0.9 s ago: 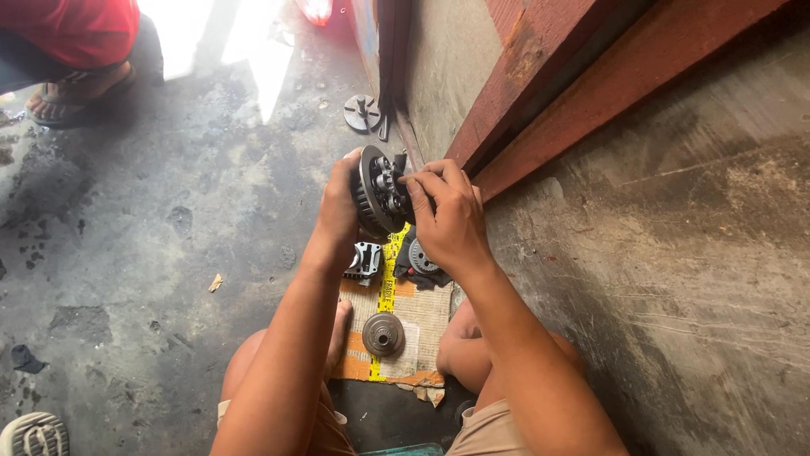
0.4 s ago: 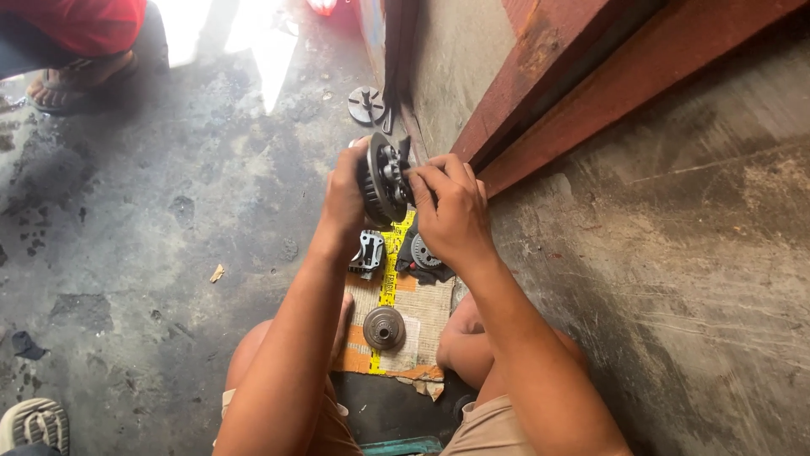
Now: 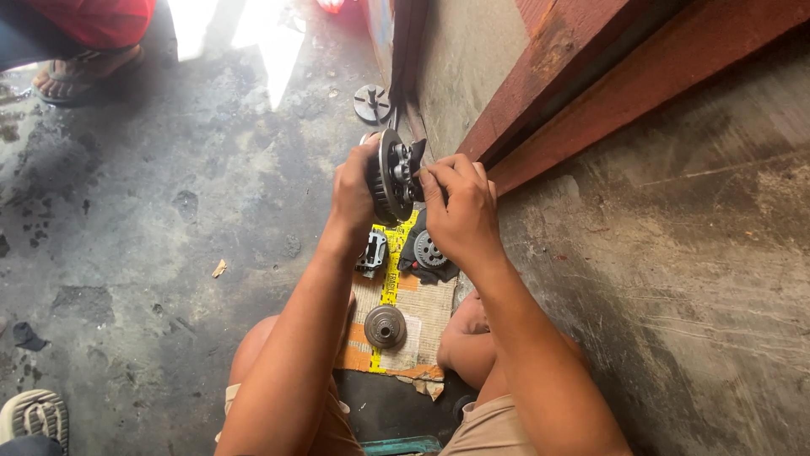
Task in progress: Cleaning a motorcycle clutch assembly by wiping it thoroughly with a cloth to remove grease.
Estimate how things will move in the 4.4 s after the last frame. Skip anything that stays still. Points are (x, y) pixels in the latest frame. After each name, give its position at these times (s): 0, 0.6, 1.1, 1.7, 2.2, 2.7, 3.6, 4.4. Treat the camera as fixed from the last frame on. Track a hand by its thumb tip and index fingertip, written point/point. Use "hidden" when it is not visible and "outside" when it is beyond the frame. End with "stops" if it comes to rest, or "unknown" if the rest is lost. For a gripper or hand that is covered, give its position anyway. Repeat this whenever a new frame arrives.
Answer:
black cloth: (418, 157) (419, 163) (413, 151) (415, 162) (448, 170) (442, 171) (413, 155) (421, 173)
left hand: (374, 143)/(395, 142) (362, 153)/(397, 149) (349, 144)/(378, 138) (342, 131)/(368, 146) (333, 130)/(377, 159) (351, 126)/(395, 157) (358, 132)/(401, 156) (364, 143)/(390, 145)
right hand: (423, 173)/(417, 177) (428, 169)/(400, 166) (424, 182)/(396, 143) (413, 182)/(400, 180) (472, 150)/(455, 156) (462, 153)/(446, 155) (432, 183)/(417, 159) (440, 174)/(439, 156)

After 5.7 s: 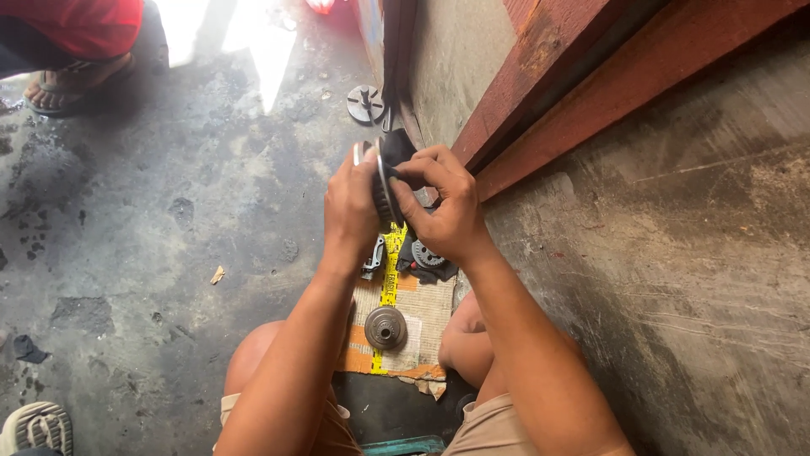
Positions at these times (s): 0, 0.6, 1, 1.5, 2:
black cloth: (397, 155) (397, 152) (395, 153) (409, 169) (407, 177)
left hand: (376, 154)/(390, 158) (380, 156)/(376, 136) (358, 153)/(380, 164) (379, 160)/(394, 165) (377, 160)/(407, 182)
right hand: (395, 180)/(391, 174) (397, 173)/(396, 174) (394, 185)/(387, 177) (402, 203)/(397, 179) (403, 191)/(400, 191)

